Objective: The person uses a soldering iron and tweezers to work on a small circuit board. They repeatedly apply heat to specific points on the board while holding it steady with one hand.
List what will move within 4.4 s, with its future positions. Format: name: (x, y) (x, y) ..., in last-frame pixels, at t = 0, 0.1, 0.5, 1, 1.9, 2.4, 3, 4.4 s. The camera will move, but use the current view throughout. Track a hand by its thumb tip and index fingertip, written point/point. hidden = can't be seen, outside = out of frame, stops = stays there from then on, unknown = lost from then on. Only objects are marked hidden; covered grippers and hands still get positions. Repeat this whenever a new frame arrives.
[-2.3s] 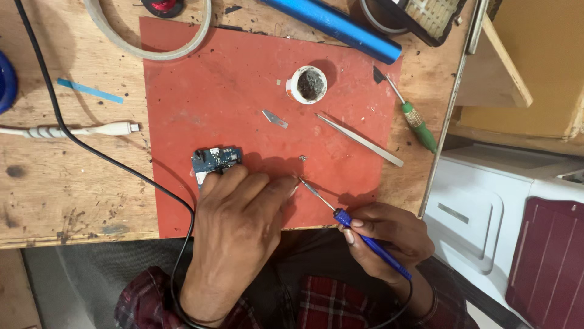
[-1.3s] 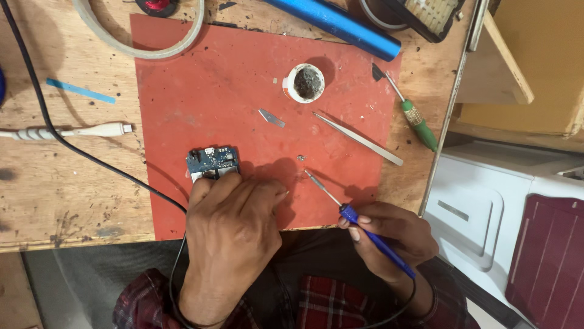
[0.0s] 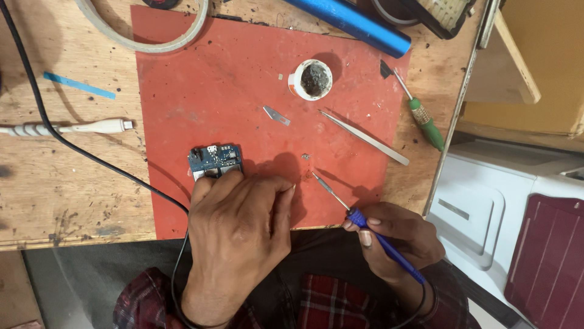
blue soldering iron: (364, 225) (363, 226) (353, 223) (353, 222) (357, 228) (352, 227) stops
left hand: (286, 191)/(280, 192) (286, 190)/(280, 191) (286, 189)/(279, 191) (272, 194)/(279, 197) (284, 196)/(277, 202) (280, 195)/(280, 198) (284, 192)/(279, 201) (273, 195)/(280, 200)
right hand: (363, 223)/(378, 216) (361, 225)/(375, 217) (351, 224)/(360, 216) (351, 221)/(360, 215) (357, 226)/(367, 219) (350, 228)/(358, 221) (354, 228)/(363, 221) (347, 229)/(356, 224)

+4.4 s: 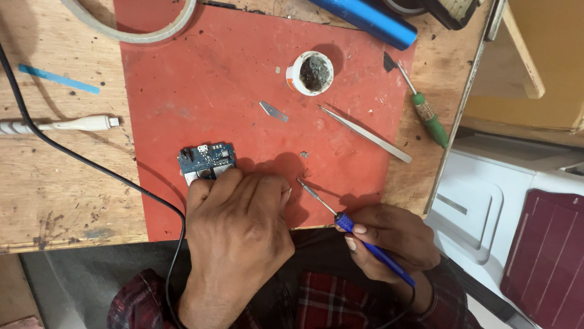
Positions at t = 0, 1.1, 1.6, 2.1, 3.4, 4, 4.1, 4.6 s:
blue soldering iron: (352, 228) (354, 228) (352, 227) (352, 226) (352, 223) (354, 221) (353, 226) (373, 225)
left hand: (271, 195)/(278, 200) (266, 202)/(277, 204) (266, 202)/(276, 203) (263, 205)/(274, 205) (264, 201)/(275, 204) (267, 202)/(277, 202) (273, 203)/(276, 206) (277, 201)/(278, 203)
right hand: (347, 229)/(357, 224) (352, 232)/(360, 223) (350, 227)/(357, 221) (351, 224)/(356, 218) (352, 223)/(357, 217) (352, 218)/(365, 215) (350, 222)/(363, 221) (382, 220)/(380, 231)

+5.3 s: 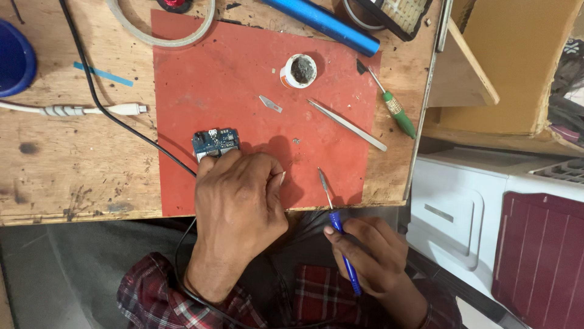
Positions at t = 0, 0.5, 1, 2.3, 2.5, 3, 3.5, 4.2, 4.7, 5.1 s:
blue soldering iron: (339, 228) (357, 227) (367, 236) (429, 158) (424, 169) (411, 168) (387, 175) (375, 170) (396, 159) (356, 164)
metal tweezers: (349, 125) (349, 125) (349, 125) (366, 166) (360, 179) (352, 176) (352, 176) (350, 174) (367, 158) (345, 164)
thin jumper wire: hidden hidden hidden (281, 180) (281, 176) (252, 166) (223, 157) (217, 157) (218, 156) hidden
left hand: (273, 178)/(273, 179) (277, 179)/(273, 181) (276, 177)/(271, 180) (271, 181)/(266, 185) (270, 180)/(266, 184) (215, 158)/(209, 163) (205, 163)/(197, 161) (203, 154)/(195, 155) (203, 156)/(198, 156) (202, 154)/(195, 152)
right hand: (335, 229)/(330, 226) (360, 218)/(361, 228) (359, 246)/(359, 237) (363, 164)/(380, 161) (360, 174)/(368, 171) (351, 170)/(360, 167) (360, 184)/(351, 174) (365, 191)/(345, 168) (372, 178)/(362, 152) (361, 202)/(340, 158)

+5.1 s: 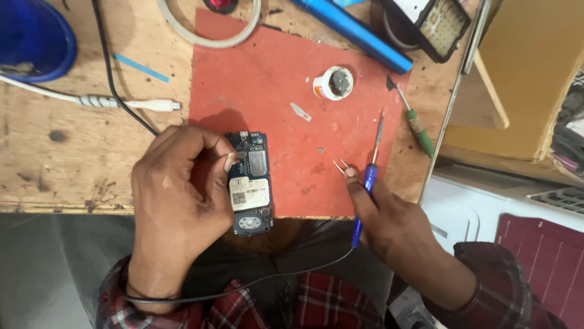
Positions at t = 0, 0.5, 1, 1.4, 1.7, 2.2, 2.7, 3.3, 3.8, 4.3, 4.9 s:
blue soldering iron: (369, 183) (370, 190) (375, 174) (370, 184) (390, 188) (390, 196) (381, 199) (383, 224) (336, 124) (331, 108) (423, 156)
metal tweezers: (356, 182) (355, 189) (359, 170) (356, 178) (369, 189) (360, 193) (350, 193) (300, 201) (258, 183) (264, 185) (277, 194)
small scalpel blade: (300, 111) (300, 111) (300, 111) (300, 111) (300, 111) (300, 111) (300, 111) (300, 111) (296, 120) (313, 145) (335, 180)
black spool of red wire: (220, 3) (220, 3) (220, 3) (220, 3) (220, 3) (220, 3) outside (225, 7) stops
left hand: (225, 158)/(220, 155) (226, 160)/(219, 157) (225, 161)/(218, 157) (228, 160)/(220, 156) (227, 161)/(217, 159) (223, 165)/(217, 165) (318, 244)/(320, 239) (304, 216)/(306, 217) (264, 202)/(263, 199) (268, 206)/(270, 208) (280, 215)/(279, 212)
right hand: (370, 221)/(354, 175) (363, 229)/(354, 181) (365, 195)/(359, 171) (366, 218)/(355, 178) (366, 199)/(369, 180) (358, 200)/(362, 191) (355, 211)/(355, 198) (328, 229)/(350, 225) (306, 140)/(311, 143) (307, 139)/(307, 128) (347, 185)/(394, 192)

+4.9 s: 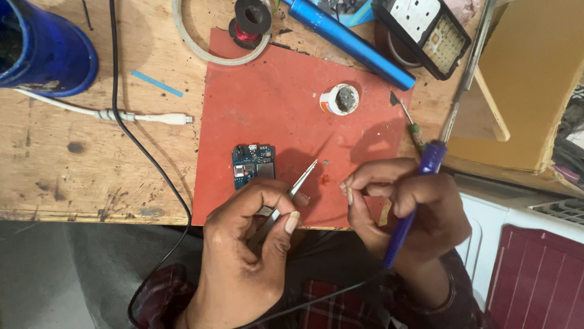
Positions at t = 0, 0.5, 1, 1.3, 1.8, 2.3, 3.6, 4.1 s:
blue soldering iron: (429, 164) (425, 188) (441, 196) (403, 177) (392, 160) (407, 152) (405, 199) (402, 192)
metal tweezers: (287, 198) (299, 207) (291, 202) (286, 197) (286, 199) (287, 202) (298, 216) (298, 216)
small scalpel blade: (345, 186) (339, 181) (355, 179) (343, 175) (341, 168) (349, 161) (333, 189) (333, 189)
left hand: (290, 219)/(290, 216) (300, 226)/(303, 225) (295, 222)/(298, 221) (290, 216)/(292, 211) (291, 216)/(293, 215) (291, 218)/(293, 217) (301, 230)/(305, 227) (302, 234)/(306, 230)
right hand: (355, 191)/(401, 198) (343, 194)/(388, 209) (367, 190)/(408, 210) (354, 180)/(380, 194) (344, 174)/(367, 179) (355, 163)/(382, 171) (335, 195)/(377, 216) (331, 197)/(373, 219)

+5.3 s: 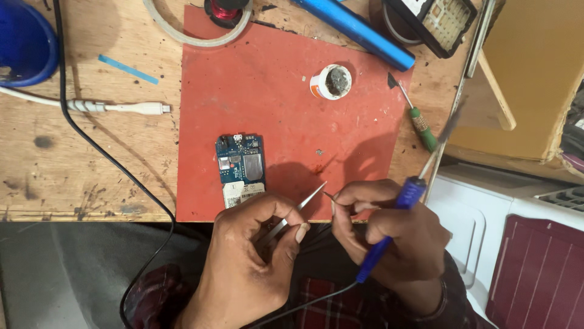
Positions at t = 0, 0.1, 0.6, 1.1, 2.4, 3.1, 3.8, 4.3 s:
blue soldering iron: (408, 197) (413, 192) (398, 199) (406, 165) (393, 168) (397, 177) (408, 196) (424, 198)
metal tweezers: (291, 216) (289, 215) (292, 216) (283, 205) (285, 203) (285, 203) (287, 203) (306, 221)
small scalpel blade: (330, 196) (335, 189) (328, 196) (343, 166) (345, 176) (345, 168) (352, 181) (354, 181)
left hand: (297, 231)/(297, 230) (296, 233)/(300, 230) (297, 233)/(296, 230) (289, 221)/(288, 217) (287, 216)/(290, 211) (289, 214)/(286, 211) (292, 214)/(289, 212) (301, 234)/(307, 233)
right hand: (335, 206)/(377, 224) (336, 192)/(380, 214) (328, 200)/(371, 224) (351, 168)/(383, 185) (351, 179)/(378, 189) (349, 169)/(375, 192) (347, 188)/(380, 206) (373, 212)/(397, 219)

